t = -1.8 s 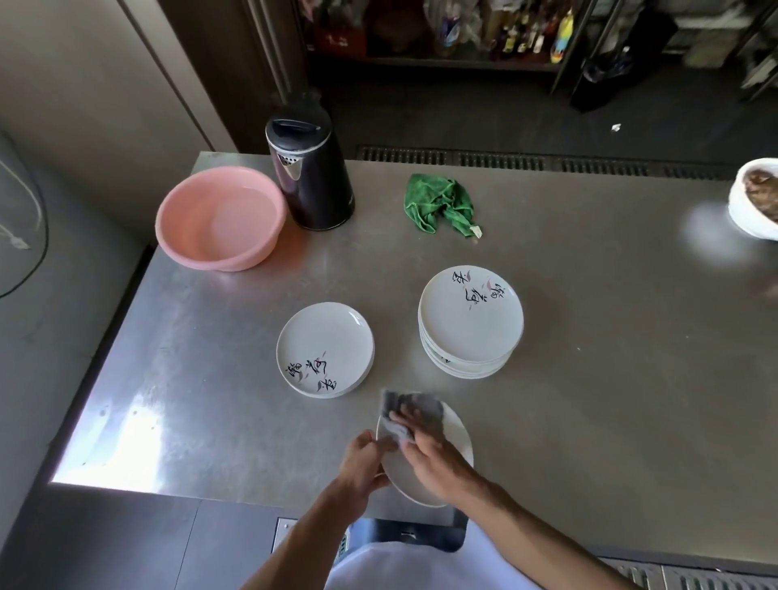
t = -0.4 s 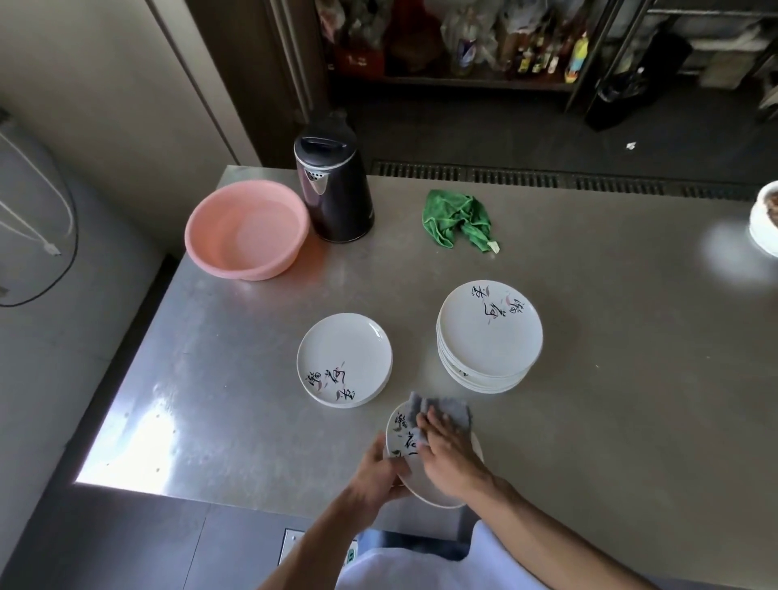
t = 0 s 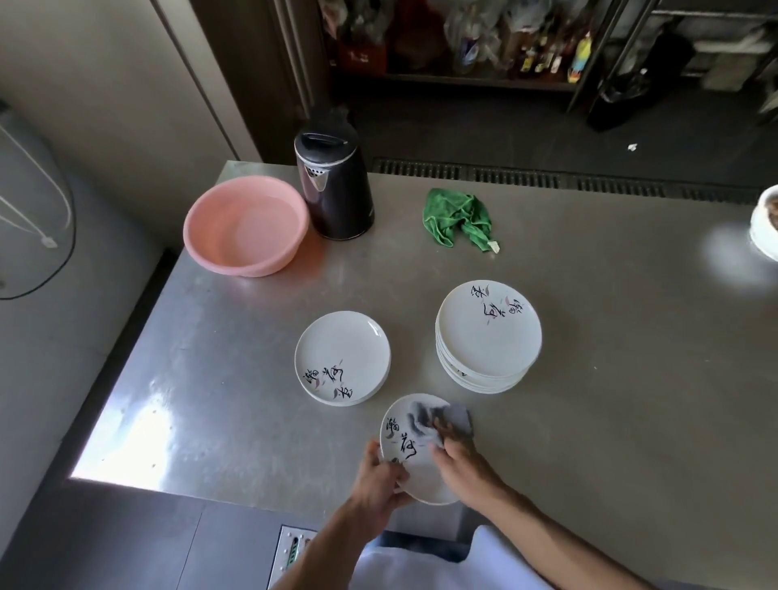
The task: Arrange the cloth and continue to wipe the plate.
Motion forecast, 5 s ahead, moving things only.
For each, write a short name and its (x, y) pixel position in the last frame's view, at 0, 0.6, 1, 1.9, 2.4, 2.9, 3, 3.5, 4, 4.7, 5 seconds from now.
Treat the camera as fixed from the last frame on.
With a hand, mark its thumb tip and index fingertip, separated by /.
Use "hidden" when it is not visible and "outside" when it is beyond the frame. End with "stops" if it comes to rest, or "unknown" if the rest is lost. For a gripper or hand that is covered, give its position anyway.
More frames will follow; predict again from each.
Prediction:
grey cloth: (440, 421) (445, 427) (423, 429) (442, 450) (483, 403) (447, 433) (440, 437) (440, 436) (429, 416) (455, 404) (425, 403)
white plate with black calligraphy: (424, 449) (433, 463) (432, 451) (427, 424) (442, 428) (435, 459) (439, 453) (439, 454) (435, 459) (425, 445) (434, 453)
left hand: (406, 477)/(402, 451) (409, 480)/(417, 448) (407, 448)/(400, 449) (397, 437)/(403, 405) (410, 424)/(409, 430) (409, 432)/(413, 439) (411, 425)/(418, 433) (408, 423)/(415, 431) (413, 424)/(421, 424) (406, 435)/(404, 423) (421, 446)/(422, 434)
right hand: (430, 441)/(428, 419) (429, 452)/(428, 412) (415, 446)/(413, 411) (432, 479)/(426, 453) (465, 412)/(469, 410) (444, 436)/(441, 421) (422, 456)/(417, 418) (425, 453)/(425, 414) (419, 426)/(416, 394) (450, 405)/(452, 390) (422, 410)/(415, 386)

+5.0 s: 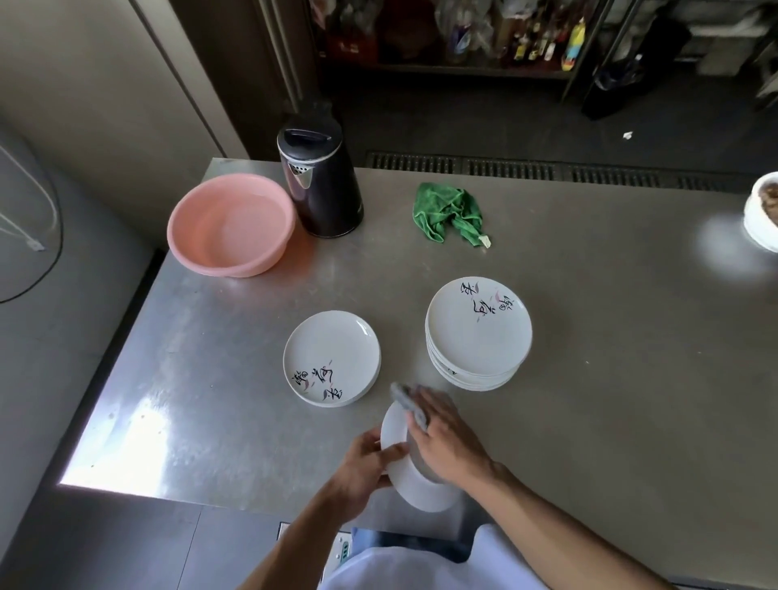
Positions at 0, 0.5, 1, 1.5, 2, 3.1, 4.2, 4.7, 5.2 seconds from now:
grey cloth: (415, 403) (442, 399) (418, 413) (422, 417) (397, 423) (410, 416) (493, 391) (448, 440) (449, 436)
white plate with black calligraphy: (423, 454) (414, 442) (420, 461) (410, 444) (421, 457) (413, 465) (428, 409) (456, 326) (467, 323)
left hand: (410, 447)/(412, 434) (401, 453)/(402, 429) (407, 449)/(408, 441) (396, 434)/(399, 425) (410, 458)/(412, 448) (401, 468)/(404, 449) (378, 401)/(384, 402) (412, 338)/(415, 331) (425, 332)/(429, 326)
right hand: (411, 411)/(404, 386) (434, 402)/(436, 383) (408, 424)/(404, 388) (413, 425)/(410, 390) (395, 444)/(381, 409) (408, 430)/(401, 394) (463, 385)/(470, 379) (441, 414)/(444, 420) (447, 414)/(460, 429)

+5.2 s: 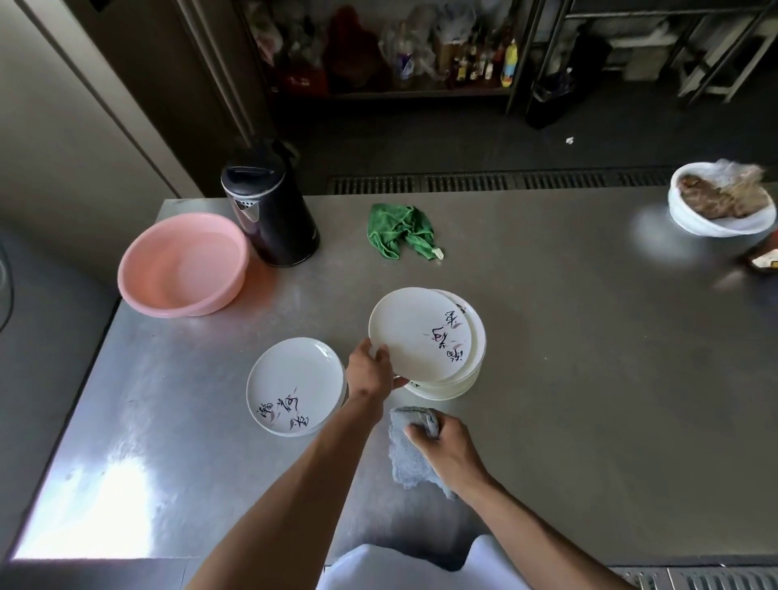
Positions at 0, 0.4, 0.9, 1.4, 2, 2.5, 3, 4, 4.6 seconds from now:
grey cloth: (413, 449) (409, 447) (365, 401) (348, 396) (401, 381) (422, 441) (426, 446) (411, 443) (374, 450)
white plate with black calligraphy: (421, 335) (436, 337) stops
white plate with black calligraphy: (295, 386) (295, 386) (295, 386) (290, 384) (365, 441) (413, 463) (405, 468) (398, 466) (394, 474)
left hand: (383, 348)/(386, 342) (404, 356)/(387, 337) (250, 412)/(241, 399) (248, 408)/(252, 406) (319, 453)/(325, 414) (371, 468)/(385, 437) (365, 468)/(383, 439) (360, 469)/(375, 441) (361, 476)/(363, 458)
right hand: (410, 427)/(423, 440) (408, 424)/(413, 436) (363, 386)/(356, 389) (342, 384)/(340, 393) (399, 390)/(392, 382) (406, 447)/(405, 423) (411, 466)/(401, 442) (389, 457)/(386, 428) (365, 464)/(360, 441)

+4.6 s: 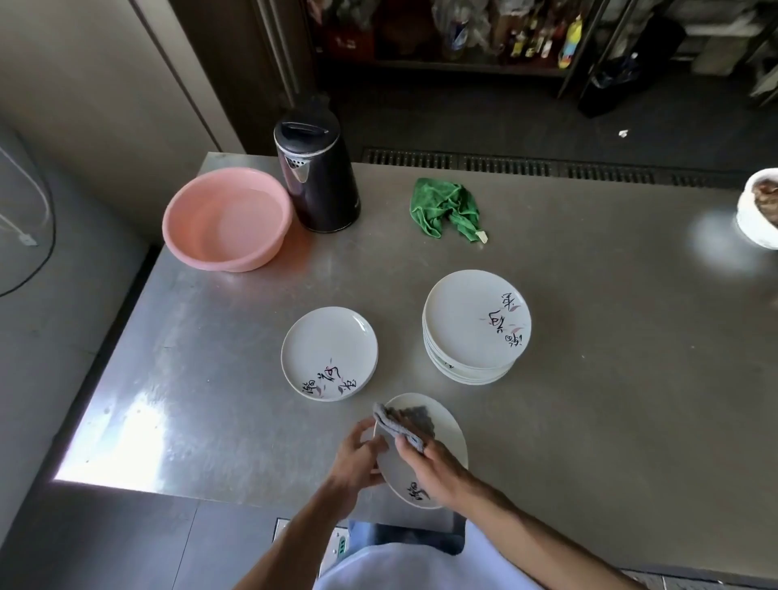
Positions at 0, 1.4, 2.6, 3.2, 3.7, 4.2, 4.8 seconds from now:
grey cloth: (404, 425) (430, 415) (392, 422) (403, 424) (395, 431) (427, 424) (426, 418)
white plate with black calligraphy: (421, 450) (420, 453) (413, 442) (429, 452) (411, 453) (417, 458) (409, 419)
left hand: (388, 448)/(391, 430) (389, 458)/(401, 441) (387, 450)/(385, 450) (404, 467)/(413, 456) (385, 451)/(392, 442) (389, 477)/(395, 458) (370, 405)/(381, 403)
right hand: (395, 437)/(390, 414) (407, 424)/(409, 399) (386, 435)/(377, 405) (396, 438)/(385, 415) (392, 440)/(390, 432) (411, 436)/(406, 416) (419, 432)/(409, 415)

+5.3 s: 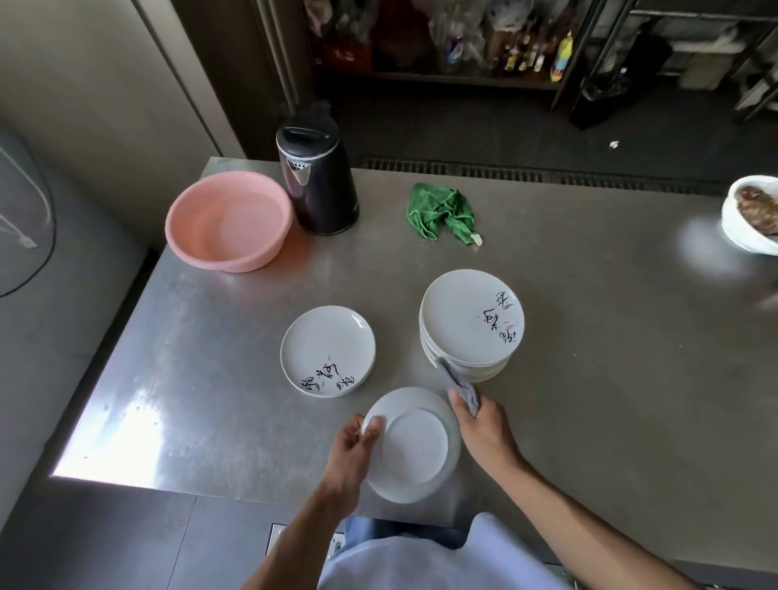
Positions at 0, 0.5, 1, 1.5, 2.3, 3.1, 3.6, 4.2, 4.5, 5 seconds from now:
grey cloth: (461, 388) (421, 437) (413, 435) (411, 402) (410, 392) (408, 394) (424, 397) (399, 398) (411, 392) (395, 404)
left hand: (384, 419)/(381, 438) (382, 409)/(390, 422) (381, 418)/(391, 430) (390, 423)/(398, 423) (399, 428)/(401, 412) (399, 431)/(401, 415) (393, 435)/(388, 421) (403, 439)/(402, 423) (395, 427)/(388, 417) (407, 438)/(405, 422)
right hand: (453, 392)/(448, 389) (423, 469)/(409, 430) (414, 463)/(402, 427) (407, 409)/(403, 378) (405, 403)/(405, 367) (404, 401)/(399, 370) (416, 404)/(422, 378) (398, 414)/(392, 380) (408, 401)/(404, 370) (394, 423)/(381, 394)

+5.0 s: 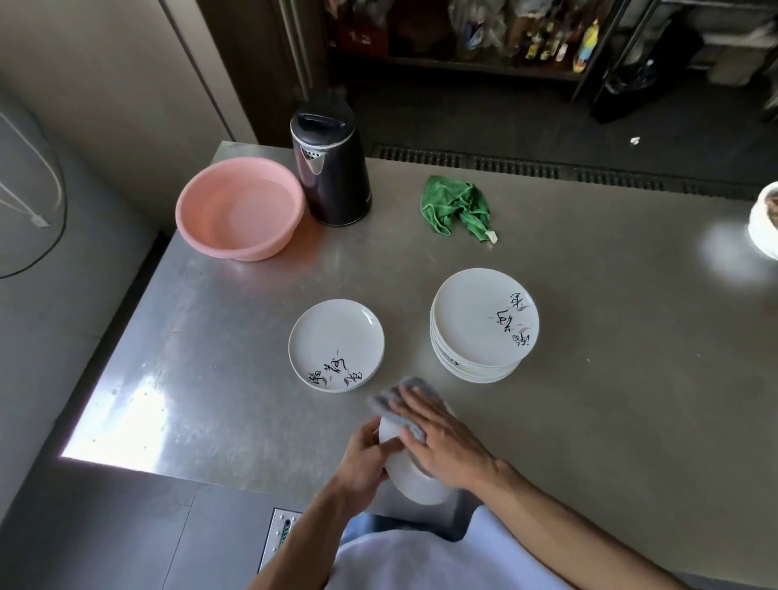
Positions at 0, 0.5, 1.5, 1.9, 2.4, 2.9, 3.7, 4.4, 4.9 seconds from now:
grey cloth: (402, 404) (391, 412) (413, 411) (485, 380) (458, 421) (456, 411) (434, 411) (391, 375) (388, 378)
white plate with black calligraphy: (418, 448) (418, 450) (405, 410) (435, 418) (440, 322) (472, 314) (489, 318) stops
left hand: (414, 440)/(412, 422) (410, 434)/(412, 430) (382, 380)/(405, 393) (396, 406)/(404, 403) (402, 323)/(409, 322) (439, 310)/(442, 314) (366, 344)/(355, 325) (290, 367)/(304, 357) (298, 370)/(291, 355)
right hand: (401, 423)/(389, 393) (394, 427)/(383, 396) (424, 423)/(415, 396) (474, 377)/(472, 392) (468, 395)/(473, 419) (465, 387)/(468, 406) (441, 384)/(440, 406) (384, 357)/(383, 352) (392, 358)/(387, 356)

